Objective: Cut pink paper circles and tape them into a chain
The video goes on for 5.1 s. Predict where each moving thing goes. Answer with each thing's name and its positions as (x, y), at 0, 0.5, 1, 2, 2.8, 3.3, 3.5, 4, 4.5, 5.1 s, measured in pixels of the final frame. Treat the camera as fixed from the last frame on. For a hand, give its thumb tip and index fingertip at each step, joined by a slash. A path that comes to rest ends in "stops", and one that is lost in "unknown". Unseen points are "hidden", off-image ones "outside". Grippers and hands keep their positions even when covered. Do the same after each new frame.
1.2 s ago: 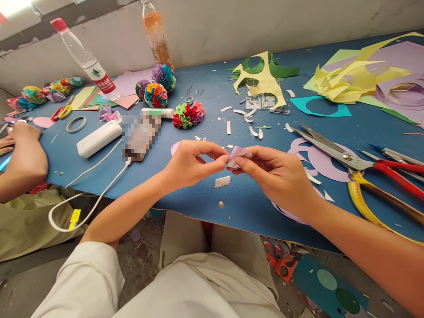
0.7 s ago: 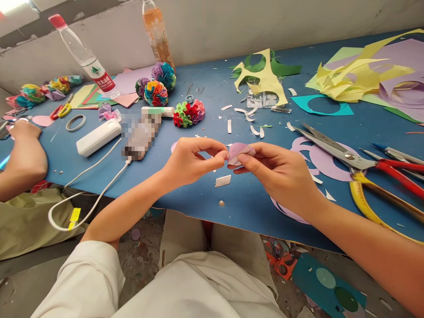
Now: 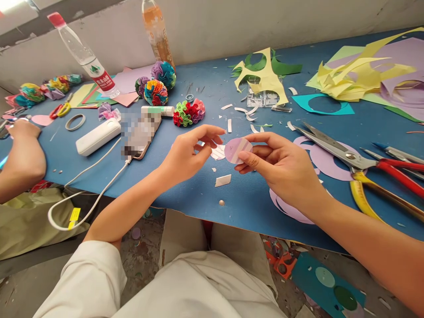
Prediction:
pink paper circle with tape: (237, 150) (237, 153) (239, 150) (239, 157) (237, 154) (234, 159) (230, 160) (230, 170) (233, 170) (235, 165)
white tape backing strip: (221, 148) (221, 151) (205, 140) stops
left hand: (215, 144)/(224, 137) (222, 151)/(217, 145) (200, 140)/(199, 124) (180, 145)/(177, 127) (240, 152)/(234, 154) (234, 154)/(232, 158) (233, 158)/(232, 162) (233, 166)/(232, 170) (232, 167)/(233, 169) (235, 164)/(237, 168)
right hand: (235, 152)/(237, 143) (238, 150)/(234, 144) (241, 148)/(236, 144) (240, 150)/(238, 149) (240, 150)/(245, 145) (242, 153)/(238, 154) (242, 156)/(235, 158) (239, 159)/(234, 169) (235, 160)/(232, 166) (239, 158)/(232, 163)

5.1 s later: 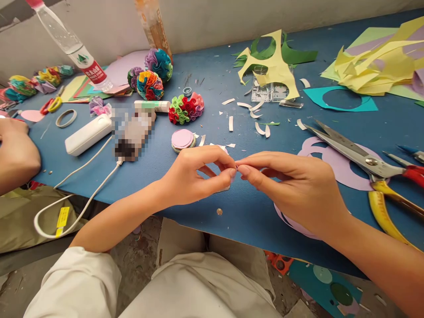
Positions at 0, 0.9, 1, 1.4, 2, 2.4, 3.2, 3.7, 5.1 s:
pink paper circle with tape: (234, 172) (234, 180) (234, 181) (234, 181) (237, 178) (239, 165) (239, 165) (235, 144) (232, 172)
white tape backing strip: hidden hidden hidden hidden hidden (241, 164) (247, 160) (258, 140) (241, 151)
left hand: (234, 171)/(236, 175) (235, 176)/(237, 181) (236, 176)/(236, 181) (237, 176)/(236, 183) (239, 175)/(237, 180) (241, 157)/(228, 161) (241, 161)/(233, 162) (229, 136)/(220, 142) (232, 163)/(232, 166)
right hand: (239, 164)/(231, 169) (241, 167)/(232, 174) (242, 167)/(233, 175) (242, 168)/(233, 178) (248, 169)/(245, 180) (253, 166)/(252, 175) (250, 157)/(252, 166) (266, 133)/(271, 146) (242, 164)/(234, 165)

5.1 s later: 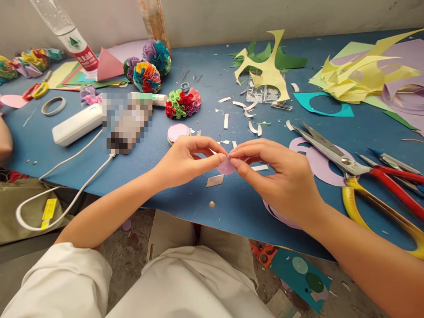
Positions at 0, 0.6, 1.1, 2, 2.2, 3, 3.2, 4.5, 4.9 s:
pink paper circle with tape: (227, 165) (226, 173) (227, 171) (228, 148) (232, 156) (225, 173) (226, 163) (233, 166) (233, 166)
left hand: (227, 156)/(227, 160) (229, 164)/(229, 169) (231, 166)/(230, 170) (228, 139)/(218, 142) (233, 146)/(224, 148) (220, 166)/(219, 171) (223, 150)/(218, 156) (228, 156)/(225, 162) (228, 159)/(228, 164)
right hand: (236, 158)/(229, 159) (236, 161)/(229, 166) (238, 160)/(235, 170) (251, 144)/(246, 146) (239, 152)/(237, 160) (234, 168)/(232, 170) (239, 154)/(239, 151) (252, 156)/(252, 171) (245, 158)/(240, 161)

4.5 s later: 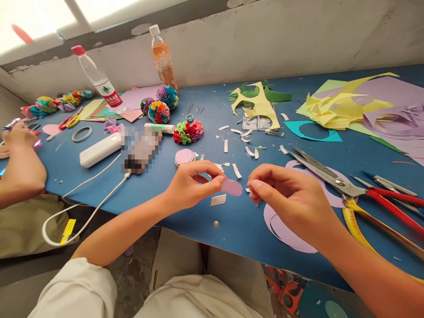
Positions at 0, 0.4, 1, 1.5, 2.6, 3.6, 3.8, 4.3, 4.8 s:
pink paper circle with tape: (231, 187) (229, 188) (228, 186) (229, 192) (218, 179) (156, 140) (157, 139) (170, 150) (173, 154)
left hand: (225, 178)/(224, 184) (226, 181)/(226, 185) (229, 181)/(231, 188) (232, 185)/(231, 194) (225, 166)/(222, 168) (175, 129)/(178, 134) (175, 130)/(177, 135) (177, 145)/(181, 148) (177, 150)/(182, 158)
right hand: (245, 180)/(246, 192) (240, 180)/(236, 183) (239, 182)/(233, 187) (238, 185)/(231, 193) (248, 175)/(242, 176) (181, 145)/(188, 143) (184, 141)/(189, 140) (198, 152)/(191, 155) (199, 155)/(192, 154)

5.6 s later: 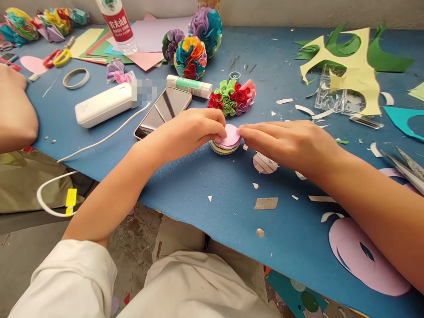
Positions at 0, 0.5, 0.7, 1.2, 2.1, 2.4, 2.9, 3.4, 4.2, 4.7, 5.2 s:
pink paper circle with tape: (229, 135) (229, 134) (233, 135) (237, 137) stops
pink paper circle with tape: (265, 163) (265, 163) (265, 163) (265, 163) (268, 163) (262, 170) (349, 149) (371, 148) (377, 178) stops
left hand: (221, 133)/(221, 144) (211, 136)/(222, 146) (215, 147)/(231, 141) (240, 170)/(240, 123) (264, 170)/(263, 152) (263, 165)/(265, 162) (327, 139)/(331, 130) (351, 140)/(348, 144) (377, 172)/(364, 173) (381, 171)/(364, 172) (374, 171)/(365, 175)

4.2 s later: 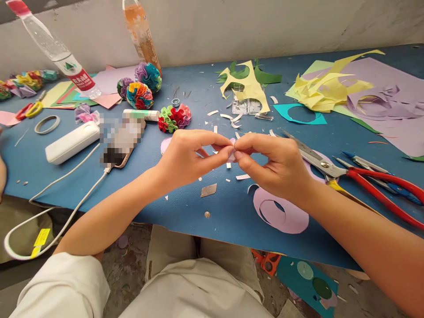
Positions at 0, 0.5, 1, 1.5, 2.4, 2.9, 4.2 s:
pink paper circle with tape: (233, 150) (232, 150) (232, 151) (233, 150) (235, 124) (229, 127) (233, 134)
left hand: (231, 147)/(233, 149) (231, 146)/(233, 149) (230, 147)/(234, 151) (232, 147)/(234, 149) (208, 125)/(208, 131) (209, 134)/(200, 142) (230, 142)/(229, 145)
right hand: (234, 151)/(230, 160) (235, 151)/(231, 160) (235, 151)/(233, 160) (237, 150)/(234, 160) (243, 130)/(241, 137) (238, 126)/(238, 137) (238, 142)/(229, 147)

